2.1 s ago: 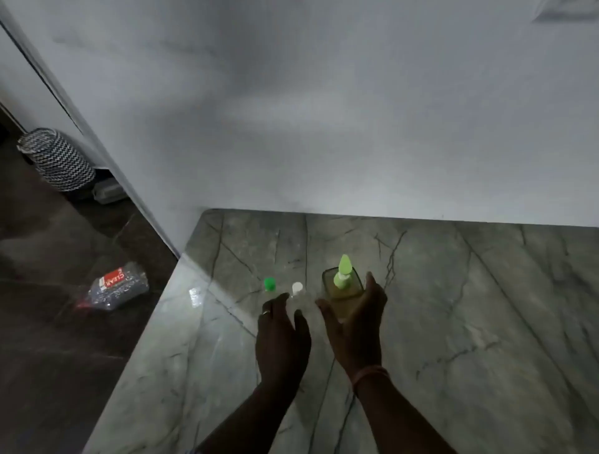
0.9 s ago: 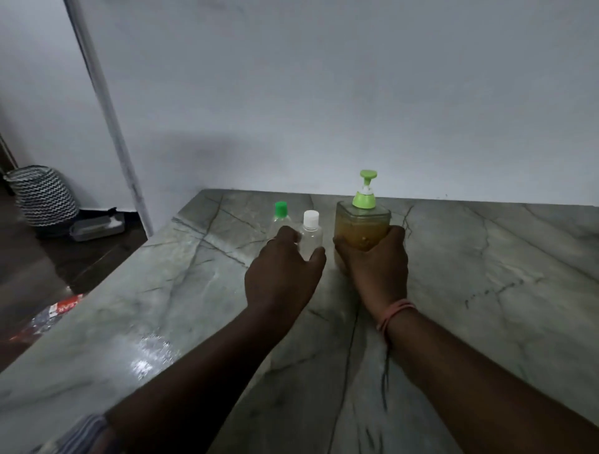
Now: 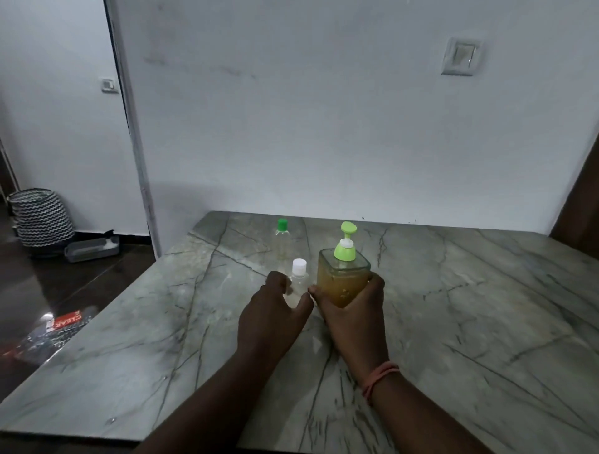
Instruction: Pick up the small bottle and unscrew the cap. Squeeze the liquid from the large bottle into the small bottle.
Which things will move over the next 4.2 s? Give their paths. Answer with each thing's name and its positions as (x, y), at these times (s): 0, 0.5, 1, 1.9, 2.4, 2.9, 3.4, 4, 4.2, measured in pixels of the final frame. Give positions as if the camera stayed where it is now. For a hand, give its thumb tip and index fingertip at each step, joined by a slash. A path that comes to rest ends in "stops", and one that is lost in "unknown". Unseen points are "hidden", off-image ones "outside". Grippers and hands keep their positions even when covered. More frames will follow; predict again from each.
small clear plastic bottle: (298, 288) (279, 282) (279, 288) (272, 289) (271, 290) (267, 289) (238, 274) (239, 274) (258, 271)
small white bottle cap: (299, 266) (285, 257) (287, 268) (281, 266) (279, 270) (273, 275) (267, 281) (269, 285) hidden
left hand: (311, 292)/(291, 287) (299, 286)/(289, 265) (293, 289)/(300, 287) (283, 283)/(281, 287) (287, 289)/(284, 271) (277, 292)/(265, 276) (261, 267)/(242, 262) (258, 268)/(243, 260) (279, 270)/(259, 253)
right hand: (312, 286)/(360, 269) (273, 252)/(285, 242) (279, 266)/(272, 260) (268, 270)/(276, 244) (285, 277)/(265, 256) (284, 272)/(266, 252) (265, 282)/(268, 278) (288, 227)/(279, 227) (322, 195)/(315, 195)

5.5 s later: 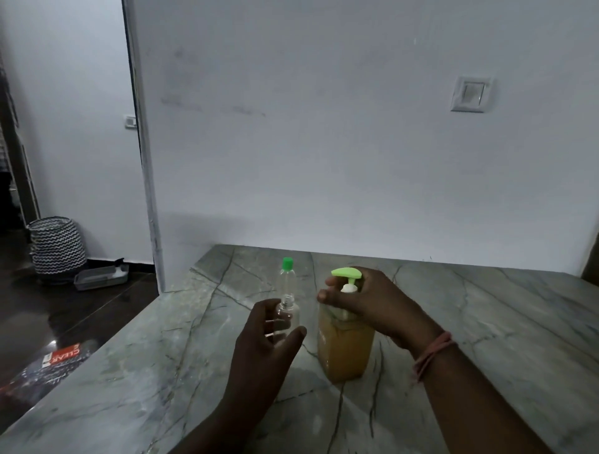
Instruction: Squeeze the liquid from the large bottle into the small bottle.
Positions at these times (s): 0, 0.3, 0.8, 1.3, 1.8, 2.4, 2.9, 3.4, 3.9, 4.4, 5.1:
small clear plastic bottle: (286, 318) (305, 299) (307, 293) (304, 291) (305, 293) (307, 297) (308, 299) (308, 298) (305, 285) (305, 296) (306, 299)
large soap bottle with green pump: (345, 337) (347, 334) (347, 336) (346, 336) (347, 336) (346, 336) (347, 336) (347, 337) (347, 323) (345, 336) (346, 337)
left hand: (304, 330)/(290, 307) (320, 310)/(311, 275) (309, 303)/(303, 286) (309, 296)/(308, 279) (294, 290)/(308, 279) (276, 281)/(315, 286) (280, 287)/(317, 288) (282, 279)/(326, 288) (283, 277)/(320, 284) (280, 283)/(318, 288) (287, 293)/(316, 290)
right hand: (320, 293)/(326, 281) (351, 211)/(333, 267) (326, 235)/(335, 263) (326, 244)/(337, 261) (329, 241)/(340, 256) (321, 241)/(333, 257) (317, 243)/(331, 261) (321, 241)/(332, 256) (322, 232)/(335, 246) (323, 244)/(334, 255) (322, 245)/(334, 257)

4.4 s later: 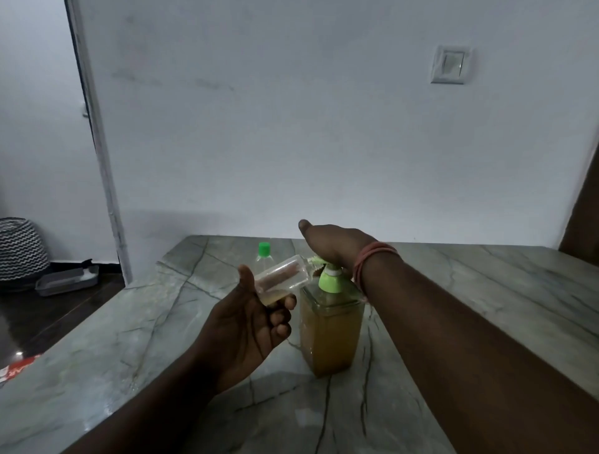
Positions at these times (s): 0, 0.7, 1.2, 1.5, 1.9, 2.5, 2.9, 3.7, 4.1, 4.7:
left hand: (251, 264)/(297, 269) (259, 274)/(295, 271) stops
right hand: (302, 220)/(315, 235) (300, 221)/(315, 236) (300, 225)/(314, 237) (297, 221)/(312, 238) (297, 218)/(313, 236) (297, 225)/(311, 237) (295, 229)/(307, 239) (288, 234)/(305, 241) (296, 233)/(305, 243) (297, 234)/(306, 244)

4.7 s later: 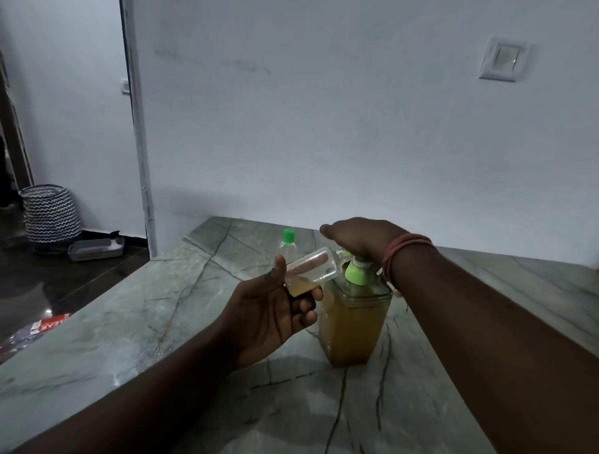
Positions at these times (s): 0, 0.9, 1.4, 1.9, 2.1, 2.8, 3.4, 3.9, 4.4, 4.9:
right hand: (326, 224)/(333, 235) (324, 215)/(336, 228) (325, 216)/(338, 227) (325, 216)/(338, 228) (321, 212)/(333, 230) (328, 220)/(334, 233) (324, 220)/(336, 230) (323, 218)/(335, 228) (325, 221)/(335, 229) (319, 209)/(330, 246)

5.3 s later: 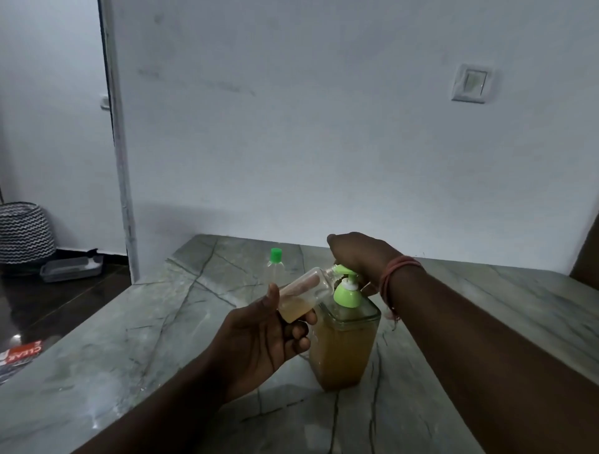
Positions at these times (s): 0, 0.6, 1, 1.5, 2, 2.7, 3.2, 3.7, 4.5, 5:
right hand: (341, 243)/(334, 255) (328, 249)/(336, 266) (329, 248)/(336, 267) (324, 244)/(335, 264) (321, 245)/(337, 261) (326, 247)/(332, 266) (326, 247)/(335, 265) (323, 249)/(332, 267) (322, 248)/(333, 262) (323, 245)/(335, 262)

